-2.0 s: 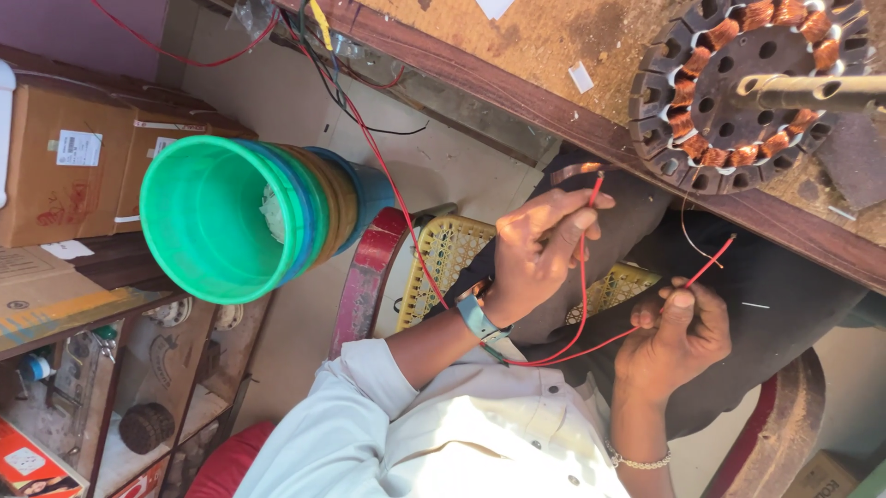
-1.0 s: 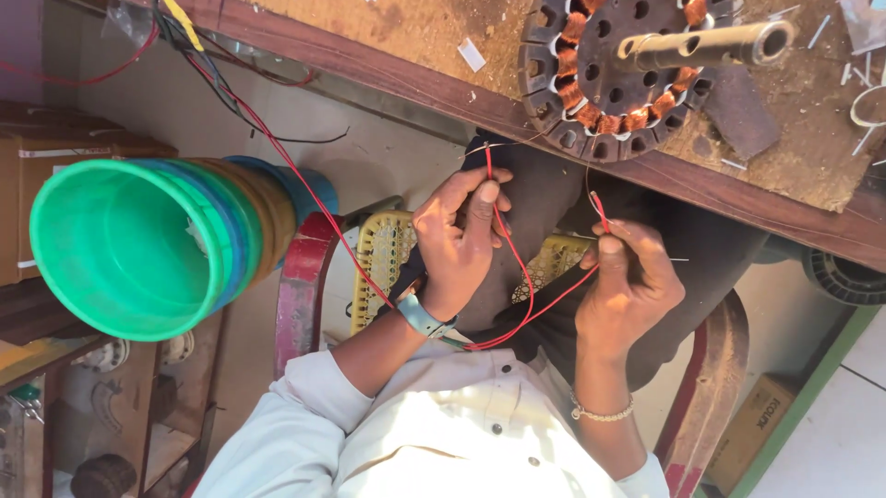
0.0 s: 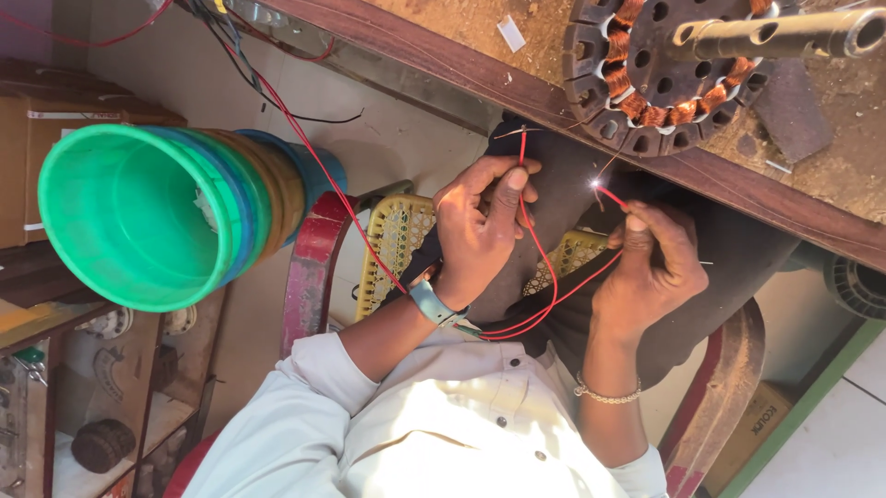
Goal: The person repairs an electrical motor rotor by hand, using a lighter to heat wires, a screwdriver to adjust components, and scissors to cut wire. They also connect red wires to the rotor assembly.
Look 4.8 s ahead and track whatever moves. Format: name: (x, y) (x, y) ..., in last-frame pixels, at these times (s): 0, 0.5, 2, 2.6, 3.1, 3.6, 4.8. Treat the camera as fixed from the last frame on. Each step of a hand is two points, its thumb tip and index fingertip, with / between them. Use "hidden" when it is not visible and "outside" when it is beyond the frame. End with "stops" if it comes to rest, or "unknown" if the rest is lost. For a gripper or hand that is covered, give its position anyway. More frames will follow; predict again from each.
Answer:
red test wire: (588, 279) (576, 283) (603, 322) (599, 316) (593, 320) (593, 308) (588, 309)
right hand: (634, 200)/(635, 194) (625, 211)/(623, 202) (651, 238)/(668, 229) (642, 231)/(659, 231) (646, 233)/(659, 233) (647, 220)/(664, 218) (640, 228)/(652, 224)

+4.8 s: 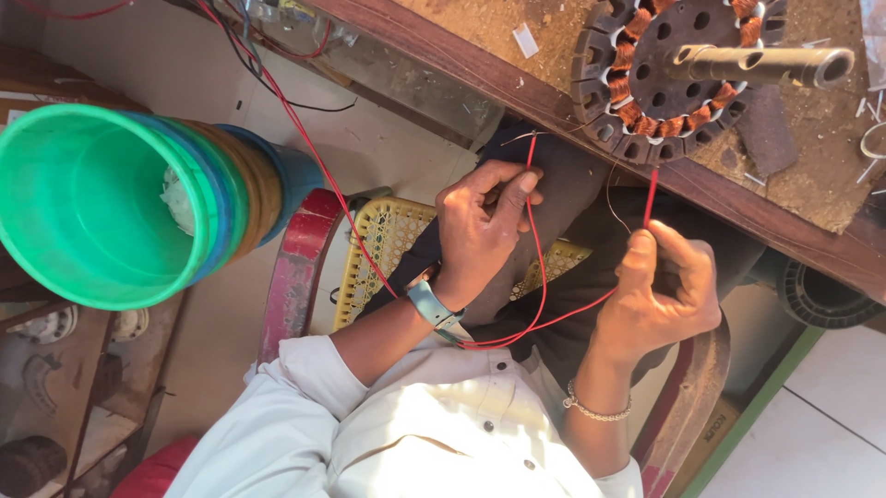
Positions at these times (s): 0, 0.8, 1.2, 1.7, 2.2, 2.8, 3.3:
red test wire: (539, 253) (549, 253) (550, 253) (547, 250) (549, 253) (547, 256) (578, 352)
red test wire: (588, 306) (587, 299) (599, 299) (594, 305) (577, 310) (585, 311) (597, 352)
left hand: (532, 175)/(534, 176) (536, 177)/(538, 179) (537, 176)/(539, 180) (536, 177)/(540, 180) (540, 176)/(541, 181) (536, 178)/(540, 182) (608, 304)/(620, 292)
right hand: (642, 229)/(652, 227) (633, 226)/(641, 222) (662, 232)/(669, 228) (658, 233)/(663, 229) (636, 232)/(648, 233) (649, 246)/(652, 245) (644, 292)/(670, 307)

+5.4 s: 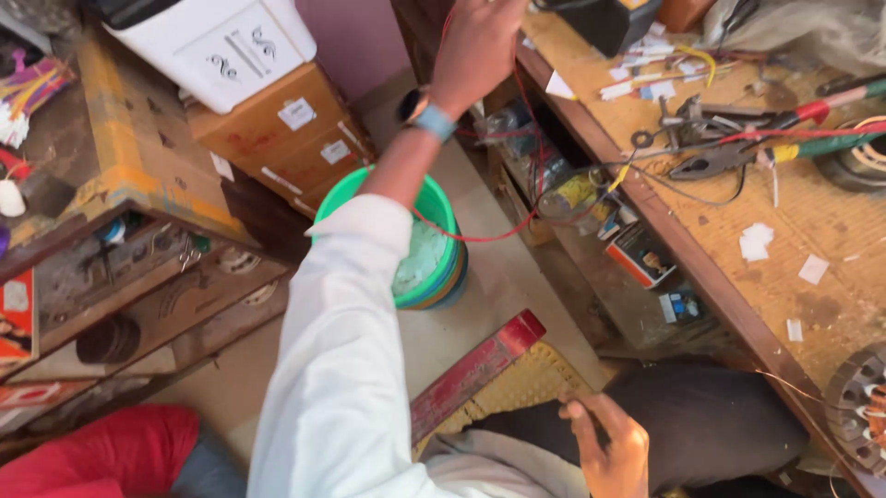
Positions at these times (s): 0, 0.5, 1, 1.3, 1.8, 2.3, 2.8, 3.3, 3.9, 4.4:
copper-wound motor rotor with shaft: (864, 412) (864, 412) (864, 412) (864, 412) (864, 412) (878, 385) (874, 301) (804, 324) (814, 345) (850, 359)
red test wire: (498, 235) (524, 230) (554, 223) stops
right hand: (574, 402)/(569, 396) (591, 410)/(587, 402) (657, 454)/(671, 445) outside (829, 497)/outside outside outside outside (743, 473)/(720, 460) (700, 446)/(679, 432)

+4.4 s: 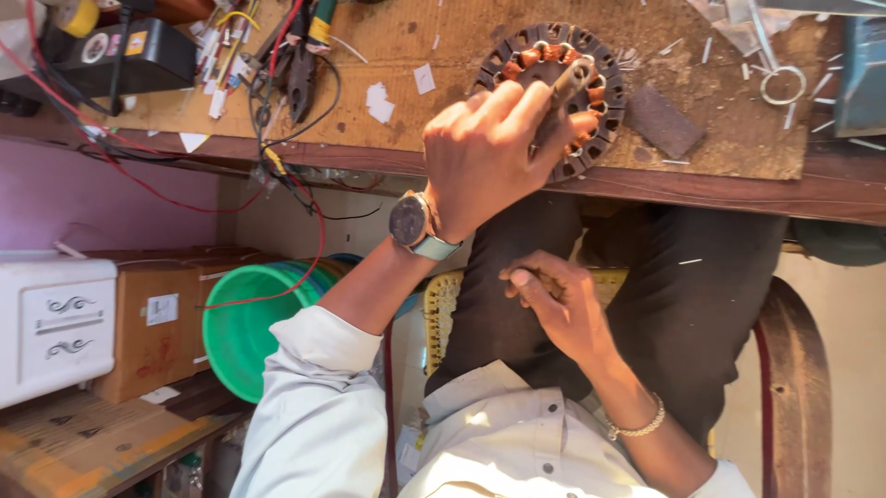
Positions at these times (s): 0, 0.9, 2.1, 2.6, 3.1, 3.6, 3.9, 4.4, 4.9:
copper-wound motor rotor with shaft: (556, 100) (534, 60) (605, 51) (579, 54) (577, 54) (577, 52) (571, 51) (561, 63) (559, 61)
left hand: (584, 117)/(539, 107) (484, 58)/(486, 74) (479, 137)/(493, 114) (508, 122)/(494, 91) (503, 129)/(488, 100) (506, 129)/(503, 120) (491, 124)/(460, 66) (489, 113)/(478, 80) (494, 80)/(479, 30)
right hand: (516, 275)/(508, 278) (607, 256)/(582, 258) (516, 144)/outside (493, 154)/outside (494, 165)/(590, 4) (494, 169)/(578, 6) (489, 164)/outside (484, 168)/(530, 20) (485, 152)/(521, 15)

